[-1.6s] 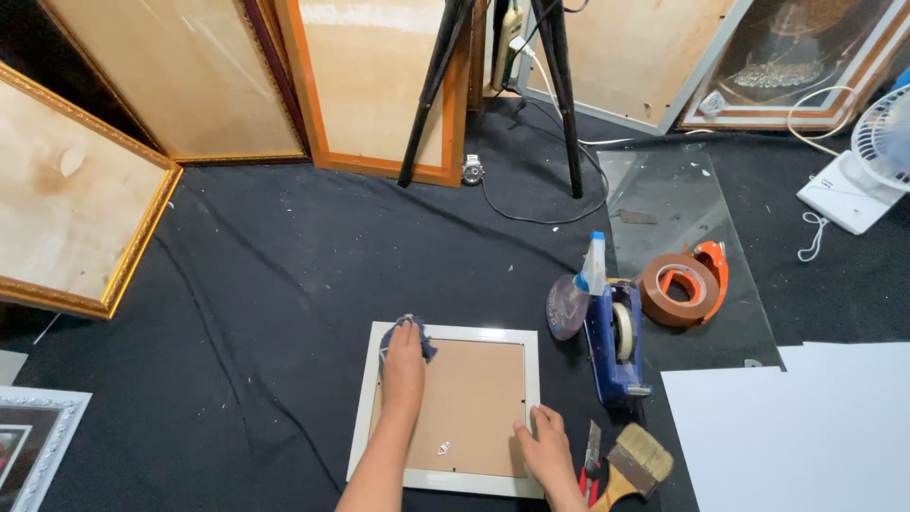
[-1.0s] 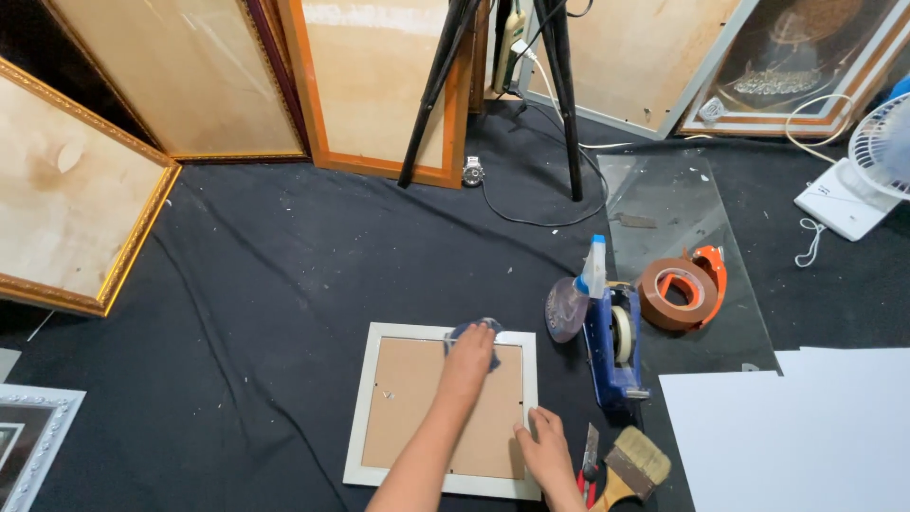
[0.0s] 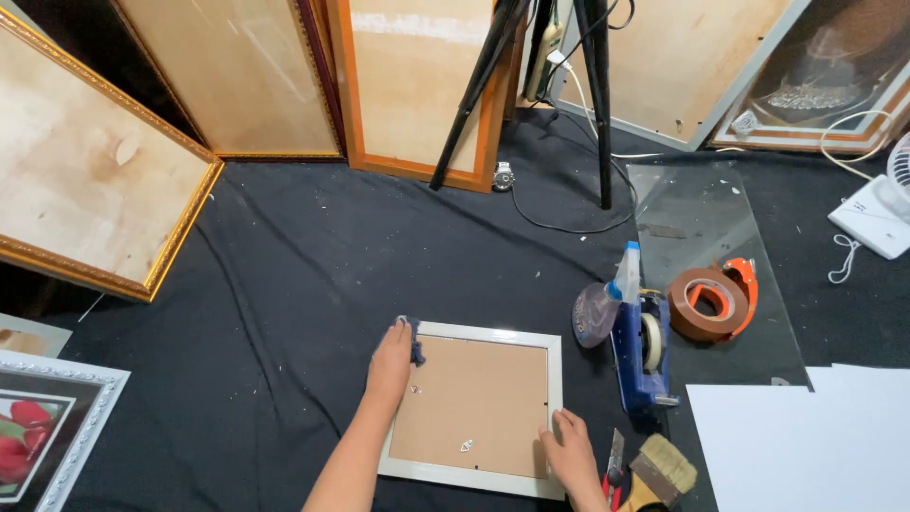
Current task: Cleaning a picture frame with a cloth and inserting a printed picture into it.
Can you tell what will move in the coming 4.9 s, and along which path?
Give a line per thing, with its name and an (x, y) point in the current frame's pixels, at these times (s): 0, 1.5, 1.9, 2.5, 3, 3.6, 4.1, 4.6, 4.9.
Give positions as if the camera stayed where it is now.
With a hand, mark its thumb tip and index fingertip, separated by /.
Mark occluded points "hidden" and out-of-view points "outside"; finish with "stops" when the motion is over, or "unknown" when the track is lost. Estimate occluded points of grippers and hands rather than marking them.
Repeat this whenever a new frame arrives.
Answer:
dark blue wiping cloth: (409, 343) (487, 479) (452, 461) (574, 459) (554, 474) (553, 350) (474, 347) (501, 347) (423, 337)
left hand: (404, 359)/(407, 323) (413, 452)/(407, 419) (428, 470)/(411, 430) (428, 474)/(382, 423) (435, 480)/(379, 412) (444, 484)/(386, 417) (449, 487)/(387, 418) (452, 487)/(388, 420) (398, 447)/(388, 420)
right hand: (544, 424)/(556, 413) (474, 511)/(490, 480) (439, 497)/(429, 476) (581, 472)/(592, 453) (564, 482)/(574, 472) (558, 352)/(565, 344) (467, 350)/(459, 337) (511, 349)/(509, 342) (415, 336)/(410, 327)

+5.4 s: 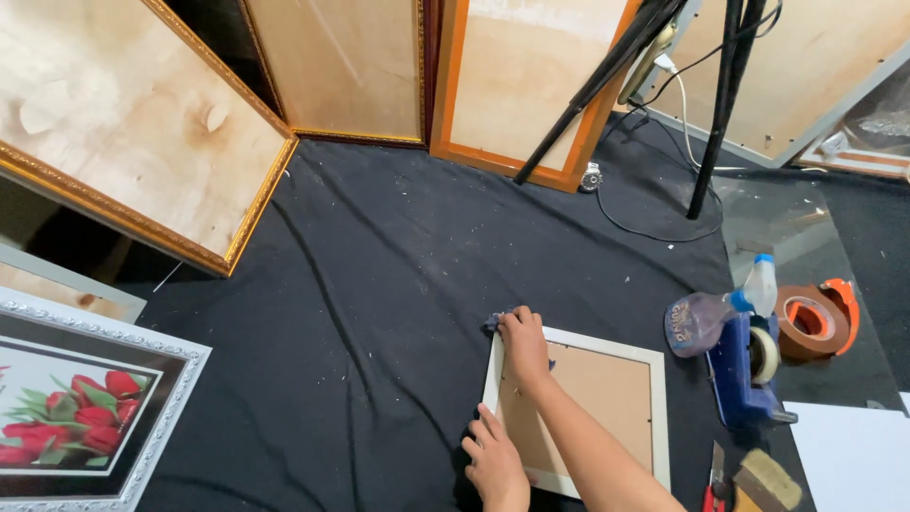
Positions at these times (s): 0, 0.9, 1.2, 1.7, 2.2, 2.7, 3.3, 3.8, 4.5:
dark blue wiping cloth: (502, 323) (495, 425) (495, 446) (636, 472) (615, 438) (529, 394) (506, 366) (542, 341) (510, 403)
left hand: (487, 438)/(477, 408) (435, 409)/(460, 413) (442, 410)/(468, 417) (479, 422)/(471, 418) (488, 432)/(469, 417) (492, 432)/(478, 390) (494, 428)/(482, 392) (495, 421)/(482, 392) (457, 392)/(461, 397)
right hand: (502, 321)/(501, 324) (484, 444)/(469, 432) (503, 463)/(490, 443) (653, 497)/(641, 470) (630, 445)/(625, 423) (531, 419)/(519, 394) (508, 356)/(504, 358) (538, 367)/(534, 332) (511, 438)/(494, 414)

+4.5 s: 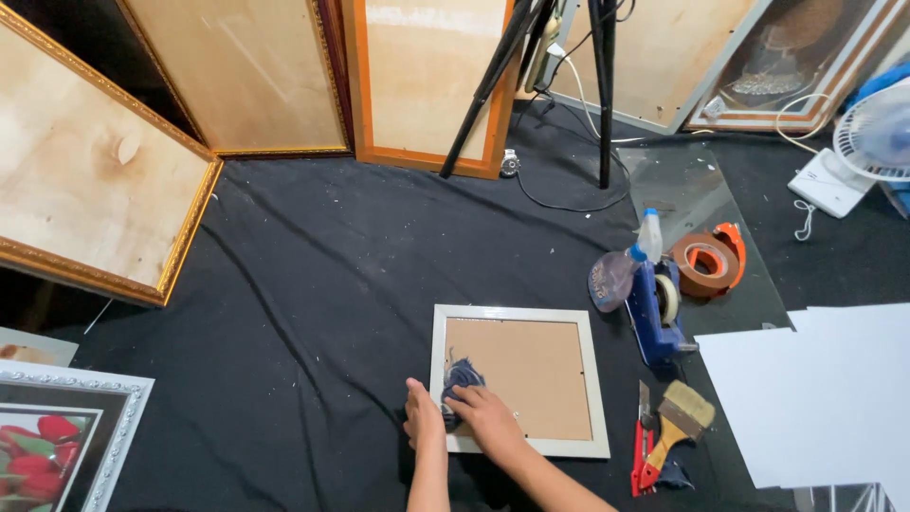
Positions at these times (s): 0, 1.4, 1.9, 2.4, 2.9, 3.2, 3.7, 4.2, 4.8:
dark blue wiping cloth: (461, 384) (613, 404) (592, 405) (578, 340) (578, 353) (586, 397) (580, 439) (532, 461) (468, 439)
left hand: (405, 381)/(414, 386) (438, 424)/(410, 422) (483, 443)/(422, 396) (500, 448)/(431, 388) (500, 447)/(432, 389) (500, 445)/(431, 390) (469, 413)/(428, 396) (408, 405)/(422, 422) (404, 406)/(428, 414)
right hand: (464, 416)/(446, 396) (616, 422)/(605, 405) (595, 419)/(594, 409) (586, 344)/(585, 339) (586, 361)/(582, 345) (592, 412)/(588, 391) (588, 453)/(582, 454) (491, 449)/(484, 448) (484, 461)/(468, 445)

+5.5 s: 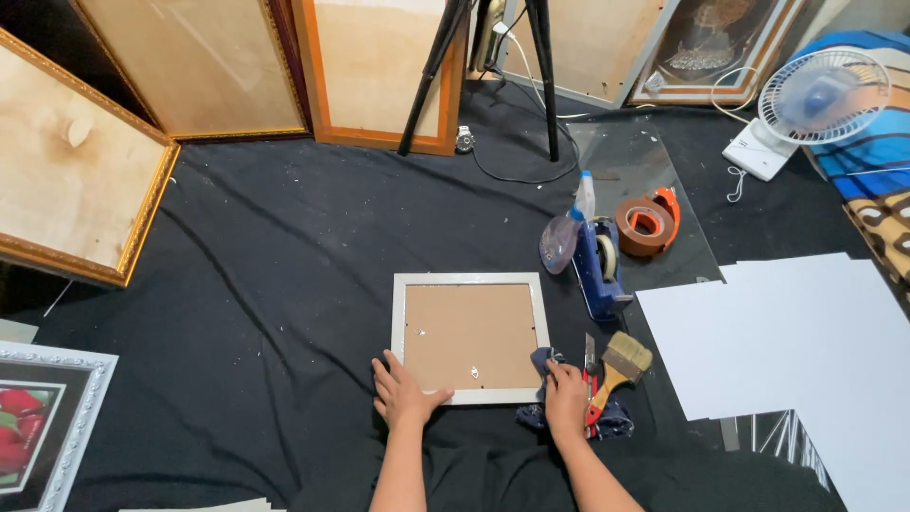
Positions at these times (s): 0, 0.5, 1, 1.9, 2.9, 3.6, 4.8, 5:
small white picture frame: (471, 337) (471, 334) (474, 332) (472, 333) (475, 337) (496, 348) stops
dark blue wiping cloth: (546, 366) (532, 297) (490, 263) (419, 268) (626, 411) (626, 411) (546, 326) (449, 367)
left hand: (453, 391)/(383, 355) (460, 399)/(398, 346) (460, 397)/(400, 344) (460, 389)/(400, 343) (408, 384)/(390, 378) (405, 377)/(398, 371) (400, 362)/(393, 349) (403, 361)/(390, 348)
right hand: (552, 376)/(549, 360) (544, 315)/(540, 301) (505, 287)/(493, 277) (416, 293)/(399, 281) (549, 377)/(561, 371) (595, 341)/(585, 353) (545, 338)/(550, 309) (397, 383)/(384, 353)

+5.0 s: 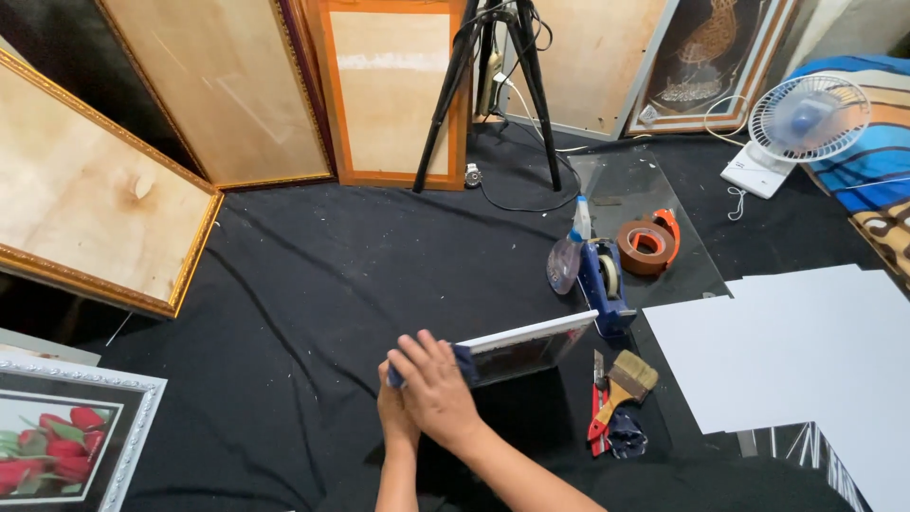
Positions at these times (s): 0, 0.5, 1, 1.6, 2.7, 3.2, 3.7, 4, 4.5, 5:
small white picture frame: (493, 358) (494, 354) (487, 353) (487, 350) (482, 344) (490, 333) stops
dark blue wiping cloth: (449, 366) (476, 341) (534, 321) (506, 320) (546, 294) (555, 359) (563, 316) (552, 359) (557, 329) (563, 338)
left hand: (413, 371)/(401, 361) (410, 369)/(404, 356) (406, 365)/(400, 353) (404, 359)/(396, 347) (426, 340)/(378, 324) (526, 310)/(507, 304) (521, 296)/(505, 304) stops
right hand: (404, 384)/(392, 355) (466, 358)/(466, 325) (531, 331)/(528, 309) (473, 331)/(464, 311) (541, 296)/(542, 286) (564, 353)/(565, 347) (573, 312)/(586, 290) (559, 352)/(557, 350) (564, 333)/(572, 321) (568, 342)/(573, 328)

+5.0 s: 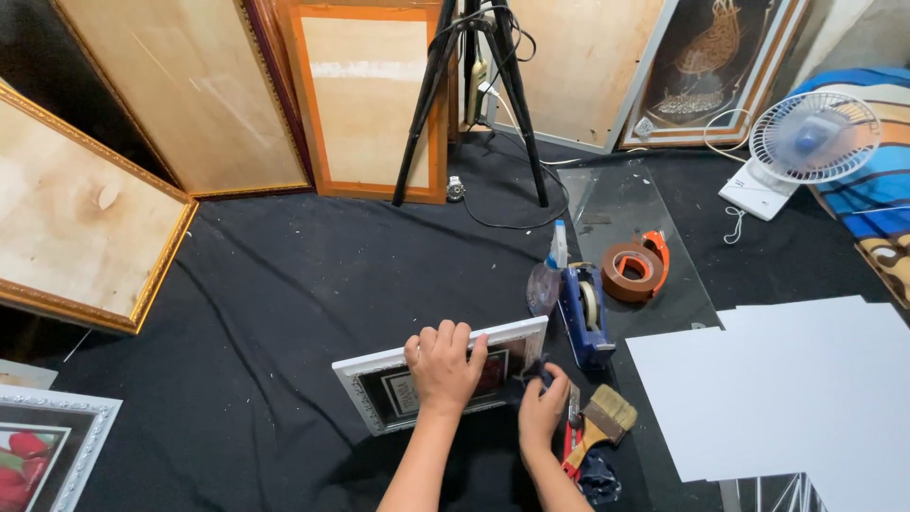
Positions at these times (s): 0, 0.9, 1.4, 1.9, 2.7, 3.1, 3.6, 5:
small white picture frame: (446, 375) (447, 376) (449, 375) (448, 374) (450, 380) (450, 385) (434, 399) (454, 383)
dark blue wiping cloth: (533, 377) (531, 387) (526, 368) (523, 397) (520, 399) (534, 349) (495, 368) (364, 374)
left hand: (481, 335)/(464, 340) (482, 339)/(464, 345) (483, 336)/(464, 344) (482, 334)/(463, 343) (484, 341)/(466, 347) (486, 349)/(469, 354) (326, 399)/(316, 378) (354, 393)/(377, 385)
right hand: (540, 381)/(546, 366) (545, 390)/(545, 377) (541, 369)/(551, 343) (539, 393)/(532, 384) (531, 406)/(535, 382) (558, 348)/(569, 322) (512, 358)/(510, 340) (372, 386)/(347, 368)

